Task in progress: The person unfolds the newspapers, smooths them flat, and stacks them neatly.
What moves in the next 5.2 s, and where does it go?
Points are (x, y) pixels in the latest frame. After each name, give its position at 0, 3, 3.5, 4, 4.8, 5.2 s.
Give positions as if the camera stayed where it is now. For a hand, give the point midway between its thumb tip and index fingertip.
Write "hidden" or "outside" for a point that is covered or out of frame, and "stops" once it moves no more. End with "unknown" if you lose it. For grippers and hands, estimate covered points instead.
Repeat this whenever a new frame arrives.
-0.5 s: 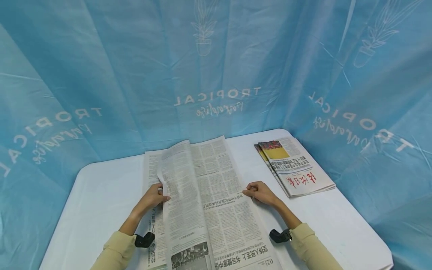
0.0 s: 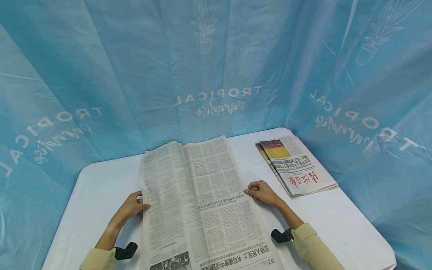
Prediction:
black-and-white newspaper spread: (192, 206) (172, 211) (174, 208) (176, 208) stops
left hand: (149, 201) (60, 234) (59, 230) unknown
right hand: (247, 194) (271, 185) (274, 185) stops

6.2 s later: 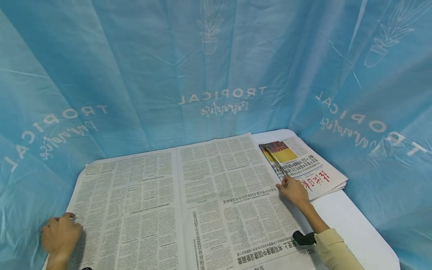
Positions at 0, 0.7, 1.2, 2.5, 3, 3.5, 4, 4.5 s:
newspaper with red masthead and color pictures: (305, 165) (305, 165) (305, 165) (306, 166) (301, 169) (293, 175) (281, 181) (272, 181)
left hand: (75, 222) (135, 204) (161, 208) (172, 206) stops
right hand: (281, 187) (281, 186) (291, 184) (299, 186) (294, 189) (282, 195) (270, 200) (263, 202)

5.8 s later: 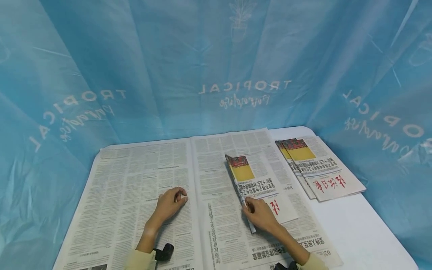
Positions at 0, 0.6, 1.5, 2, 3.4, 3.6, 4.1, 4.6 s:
newspaper with red masthead and color pictures: (259, 188) (249, 194) (236, 199) (234, 200) (221, 209) stops
left hand: (188, 197) (187, 196) (200, 167) (207, 171) (201, 175) (204, 176) (205, 173) (204, 171)
right hand: (248, 210) (233, 218) (220, 227) (218, 230) (237, 210) (238, 213) (238, 215) (241, 207)

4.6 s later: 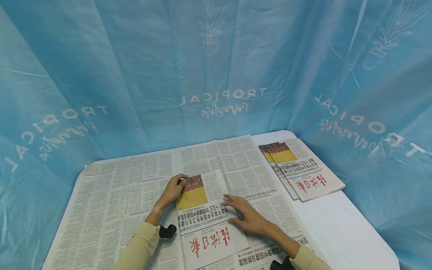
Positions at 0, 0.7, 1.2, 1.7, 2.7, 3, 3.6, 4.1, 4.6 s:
newspaper with red masthead and color pictures: (207, 214) (208, 213) (208, 212) (209, 214) (203, 224) (203, 223) (194, 225) (195, 224) (202, 223)
right hand: (226, 213) (225, 208) (231, 207) (229, 207) (230, 208) (231, 208) (238, 206) (242, 207) (247, 206)

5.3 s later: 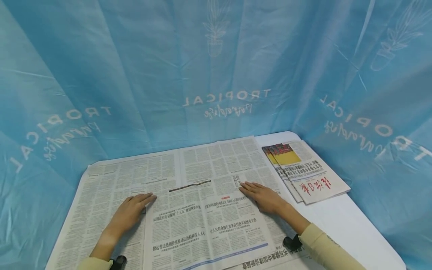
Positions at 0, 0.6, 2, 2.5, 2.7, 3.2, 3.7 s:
left hand: (150, 203) (154, 203) (155, 207) stops

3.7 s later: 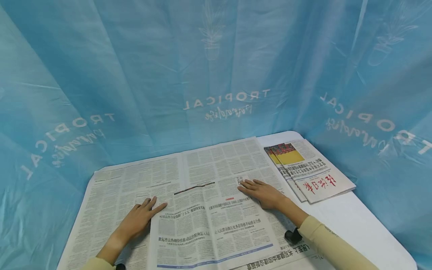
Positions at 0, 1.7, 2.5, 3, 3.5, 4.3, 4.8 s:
newspaper with red masthead and color pictures: (209, 224) (206, 199) (208, 195) (206, 195) (208, 197) stops
left hand: (160, 210) (158, 199) (160, 201) (158, 205) (159, 207) stops
right hand: (247, 193) (250, 184) (250, 184) (251, 184) (252, 186) (255, 187) (258, 195)

